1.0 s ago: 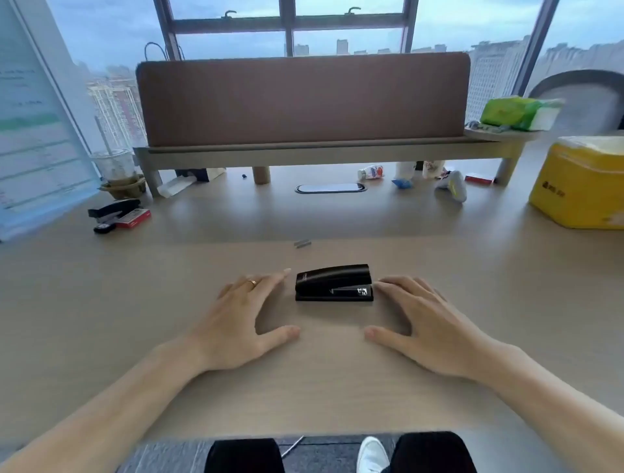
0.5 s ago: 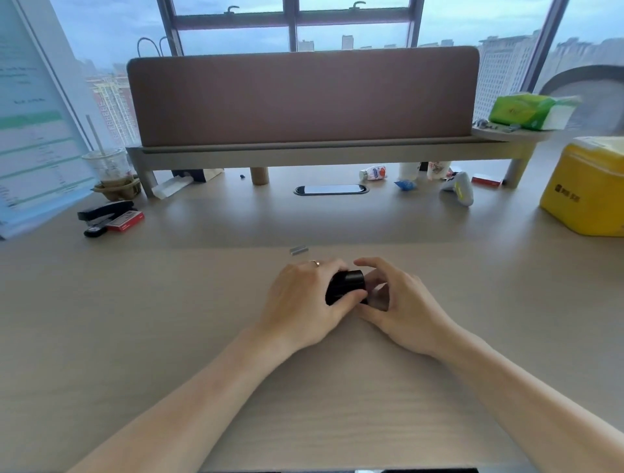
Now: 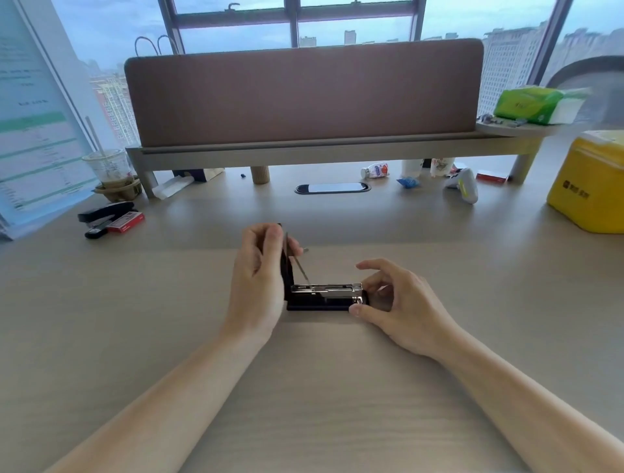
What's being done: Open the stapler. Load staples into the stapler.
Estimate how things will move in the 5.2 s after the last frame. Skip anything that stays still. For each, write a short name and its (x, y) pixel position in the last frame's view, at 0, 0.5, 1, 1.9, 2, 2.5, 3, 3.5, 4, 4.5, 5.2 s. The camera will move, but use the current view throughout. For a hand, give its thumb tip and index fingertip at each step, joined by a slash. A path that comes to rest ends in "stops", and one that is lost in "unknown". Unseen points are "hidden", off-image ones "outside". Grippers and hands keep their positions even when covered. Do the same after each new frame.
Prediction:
strip of silver staples: (304, 251) (304, 251) (304, 251) (302, 238) (311, 241) (327, 255) (331, 256) (332, 273) (336, 283) stops
left hand: (273, 230)/(285, 243) (234, 273)/(257, 265) (281, 297)/(283, 288) (295, 242)/(302, 233) (304, 243)/(311, 233) (327, 260)/(329, 246) (322, 256)/(326, 256) (328, 274)/(331, 271) (330, 282)/(335, 284) (331, 285)/(337, 284) (327, 294)/(318, 290)
right hand: (352, 309)/(354, 270) (354, 310)/(351, 283) (354, 309)/(350, 293) (352, 303)/(352, 275) (356, 278)/(354, 265) (335, 258)/(336, 253) (338, 249)/(336, 251) (336, 281)/(338, 258) (342, 302)/(343, 285) stops

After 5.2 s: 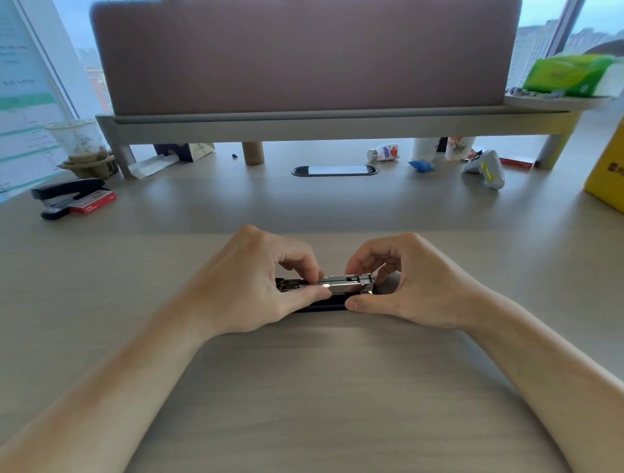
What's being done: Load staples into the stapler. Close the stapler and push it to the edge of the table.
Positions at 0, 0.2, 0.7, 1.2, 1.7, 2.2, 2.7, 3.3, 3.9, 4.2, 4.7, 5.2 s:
black stapler: (330, 295) (331, 294) (332, 294) (309, 295) (313, 296) (322, 288) (335, 294) (353, 289) (347, 289) (322, 285) (282, 250) (292, 179)
left hand: (328, 291)/(316, 286) (331, 297)/(325, 291) (333, 297)/(328, 290) (253, 315)/(264, 293) (289, 277)/(295, 234) (336, 287)/(337, 250) (370, 221)/(324, 273) (359, 229)/(336, 277) (371, 225)/(336, 271) (306, 302)/(289, 277) (273, 268)/(248, 251) (288, 187)/(276, 179)
right hand: (347, 302)/(349, 281) (347, 303)/(349, 281) (347, 302)/(351, 281) (355, 295)/(357, 287) (353, 300)/(357, 291) (352, 299)/(355, 290) (354, 296)/(375, 304) (353, 299)/(362, 288) (354, 300)/(368, 293) (348, 309)/(354, 262) (314, 277)/(328, 224) (314, 273)/(328, 213)

